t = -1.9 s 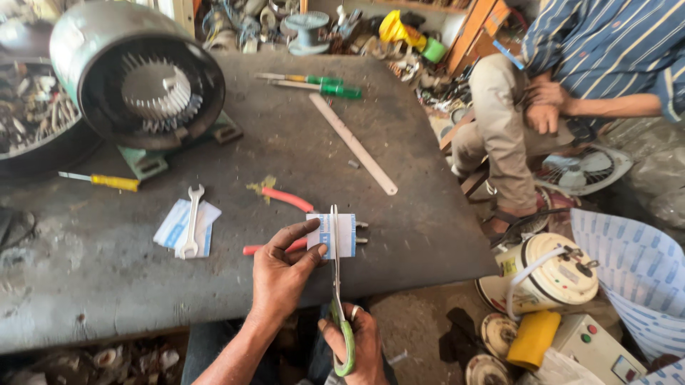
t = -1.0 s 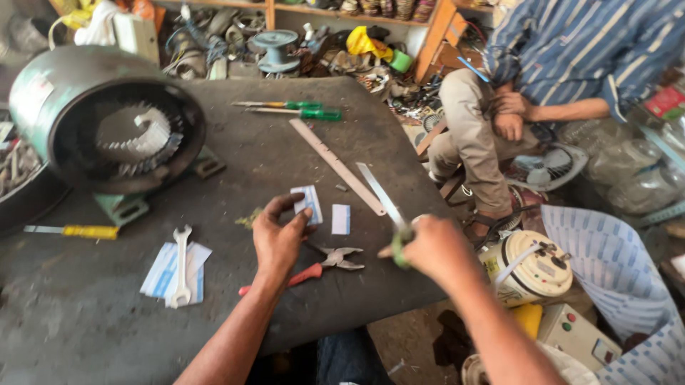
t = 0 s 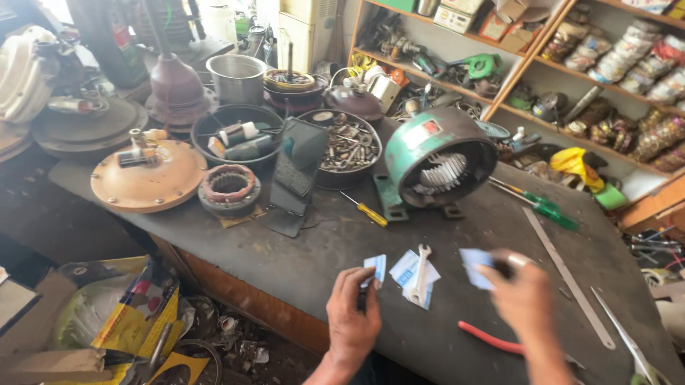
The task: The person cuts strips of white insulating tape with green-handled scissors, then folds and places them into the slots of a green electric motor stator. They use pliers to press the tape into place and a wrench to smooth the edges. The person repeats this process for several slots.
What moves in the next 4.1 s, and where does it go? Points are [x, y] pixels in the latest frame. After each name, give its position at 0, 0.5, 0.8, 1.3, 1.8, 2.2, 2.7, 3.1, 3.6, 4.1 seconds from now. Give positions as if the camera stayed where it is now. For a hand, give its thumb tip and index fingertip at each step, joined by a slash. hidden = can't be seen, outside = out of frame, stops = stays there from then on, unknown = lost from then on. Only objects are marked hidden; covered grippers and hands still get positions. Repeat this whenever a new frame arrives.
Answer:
blue-printed insulating paper strip: [375, 269] [369, 271] [371, 276] [374, 274] [387, 275] [389, 263] [398, 266] [403, 271] [411, 270] [465, 268]
small white insulating paper offcut: [477, 267] [372, 199] [315, 161] stops
stack of insulating paper pieces: [414, 277] [414, 277] [414, 277] [414, 277] [414, 277] [414, 277] [419, 273] [420, 272] [429, 269] [479, 277]
red-handled pliers: [514, 346] [514, 346] [519, 340] [557, 307] [583, 297] [606, 289] stops
small silver wrench: [420, 273] [420, 273] [420, 273] [420, 273] [420, 273] [420, 273] [422, 269] [421, 271] [443, 276] hidden
left hand: [371, 283]/[369, 271] [366, 284]/[358, 263] [368, 283]/[359, 260] [371, 279]/[363, 259] [397, 280]/[383, 264] [390, 266]/[378, 252] [411, 287]/[389, 244] [410, 286]/[397, 254] [411, 283]/[411, 250] [458, 282]/[482, 255]
right hand: [481, 268]/[489, 259] [391, 191]/[390, 172] [508, 364]/[524, 309] [557, 328]/[575, 315] [557, 252]/[564, 246] [468, 282]/[468, 267] [463, 282]/[464, 267] [433, 283]/[426, 254] [430, 282]/[435, 244] [460, 270]/[464, 249]

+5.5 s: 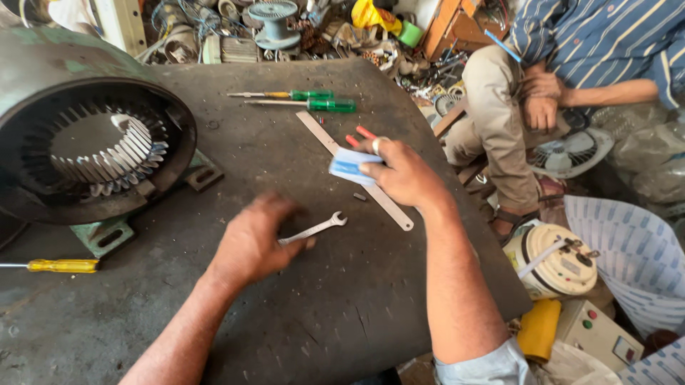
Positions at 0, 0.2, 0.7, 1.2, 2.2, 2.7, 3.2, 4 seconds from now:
blue-printed insulating paper strip: [353, 166] [347, 176] [343, 207] [381, 173] [289, 161] [290, 180] [290, 176] [304, 180]
stack of insulating paper pieces: [352, 172] [348, 184] [341, 222] stops
small silver wrench: [312, 230] [317, 228] [280, 197] [338, 199] [323, 222] stops
left hand: [306, 237]/[301, 207] [303, 246]/[306, 221] [272, 204]/[274, 188] [309, 198]/[317, 191] [283, 153]/[300, 150] [299, 173]/[301, 163] [300, 174]/[297, 158] [307, 181]/[305, 169]
right hand: [362, 170]/[352, 154] [359, 178]/[354, 160] [342, 212]/[352, 196] [383, 170]/[390, 160] [321, 172]/[310, 165] [314, 176]/[318, 173] [321, 175]/[319, 169] [319, 179]/[319, 172]

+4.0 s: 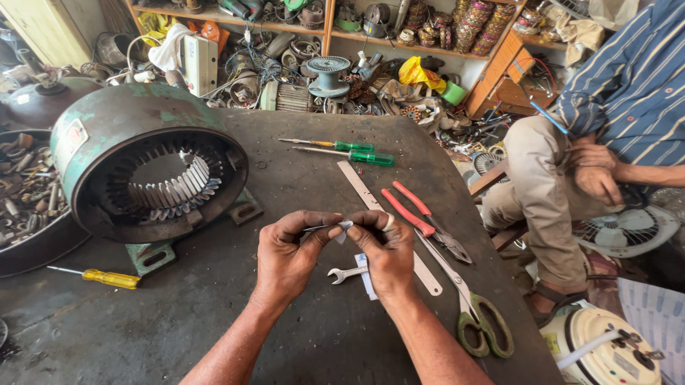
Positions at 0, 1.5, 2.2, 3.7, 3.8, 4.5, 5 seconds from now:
blue-printed insulating paper strip: [336, 229] [332, 218] [333, 222] [323, 218] [320, 214] [323, 224] [327, 228]
left hand: [339, 230]/[338, 218] [336, 226]/[331, 216] [338, 230]/[331, 221] [327, 221]/[325, 219] [326, 227]/[325, 226] [331, 223]/[328, 213] [339, 232]/[337, 220]
right hand: [351, 229]/[351, 222] [351, 225]/[368, 197] [352, 222]/[368, 199] [336, 231]/[354, 196] [333, 233]/[350, 199] [349, 225]/[349, 220] [351, 225]/[351, 221]

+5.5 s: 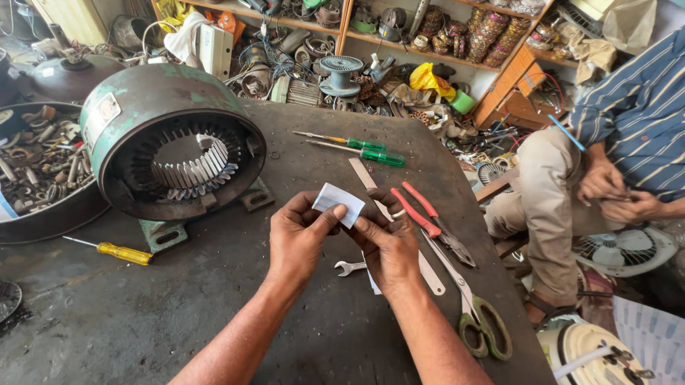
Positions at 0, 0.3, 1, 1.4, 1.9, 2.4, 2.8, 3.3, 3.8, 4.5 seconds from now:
blue-printed insulating paper strip: [338, 203] [343, 209] [344, 210] [343, 214] [340, 215] [328, 207] [328, 209] [319, 211] [284, 336] [286, 343]
small silver wrench: [355, 266] [355, 266] [355, 266] [355, 266] [355, 266] [355, 266] [355, 266] [355, 266] [355, 264] [335, 259]
left hand: [340, 209]/[336, 201] [346, 213]/[340, 209] [349, 219]/[343, 214] [347, 219]/[342, 214] [345, 217]/[340, 214] [332, 210]/[328, 206] [332, 213]/[329, 210] [329, 211]/[323, 198] [285, 351]/[287, 342] [292, 368]/[296, 345]
right hand: [359, 220]/[371, 192] [359, 224]/[377, 191] [361, 220]/[379, 194] [358, 219]/[376, 193] [362, 216]/[378, 203] [347, 225]/[360, 197] [344, 227]/[368, 195] [381, 215]/[390, 202] [372, 260]/[364, 244] [343, 269]/[323, 245]

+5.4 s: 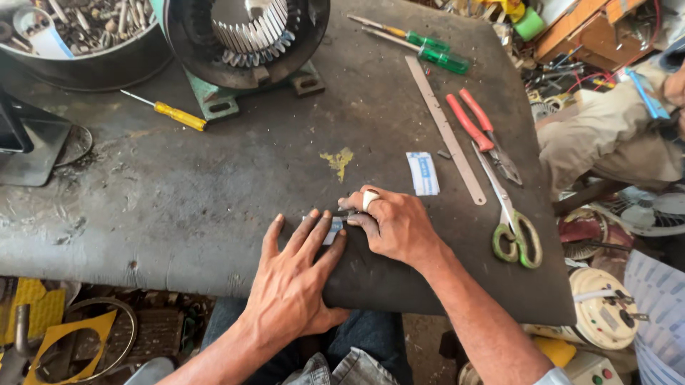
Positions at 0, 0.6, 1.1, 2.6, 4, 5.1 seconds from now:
blue-printed insulating paper strip: [333, 229] [328, 226] [330, 223] [312, 224] [330, 228] [347, 225]
small silver wrench: [351, 216] [355, 230] [353, 233] [361, 201] [343, 233] [439, 184]
left hand: [338, 314]/[344, 230] [343, 310]/[333, 231] [345, 304]/[331, 232] [309, 245]/[322, 227] [323, 254]/[322, 229] [335, 212]/[329, 196]
right hand: [355, 214]/[343, 200] [354, 232]/[342, 218] [355, 238]/[347, 223] [360, 204]/[356, 184] [349, 231]/[339, 219] [338, 240]/[337, 202]

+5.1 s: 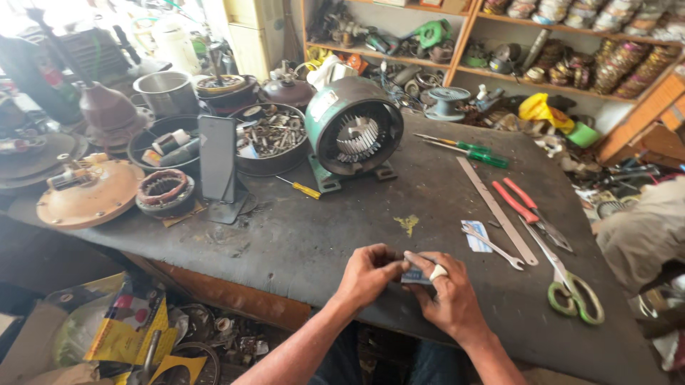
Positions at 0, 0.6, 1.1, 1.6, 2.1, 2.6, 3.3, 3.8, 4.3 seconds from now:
blue-printed insulating paper strip: [415, 275] [426, 270] [429, 267] [433, 266] [434, 266] [499, 292] [489, 291] [497, 282] [501, 287]
green electric motor stator: [354, 129] [354, 129] [354, 129] [354, 129] [354, 129] [352, 128] [387, 145] [384, 157] [397, 196]
left hand: [405, 265]/[401, 254] [369, 226]/[363, 225] [236, 163]/[191, 133] [310, 191]/[294, 178] [299, 195]/[288, 176] [332, 133]/[306, 96] [380, 170]/[330, 131] [376, 183]/[354, 128] [336, 187]/[362, 130]
right hand: [409, 286]/[408, 251] [419, 279]/[426, 252] [420, 278]/[430, 250] [424, 276]/[433, 250] [422, 276]/[434, 250] [482, 298]/[508, 281] [471, 296]/[498, 274] [483, 286]/[507, 266] [481, 289]/[512, 271]

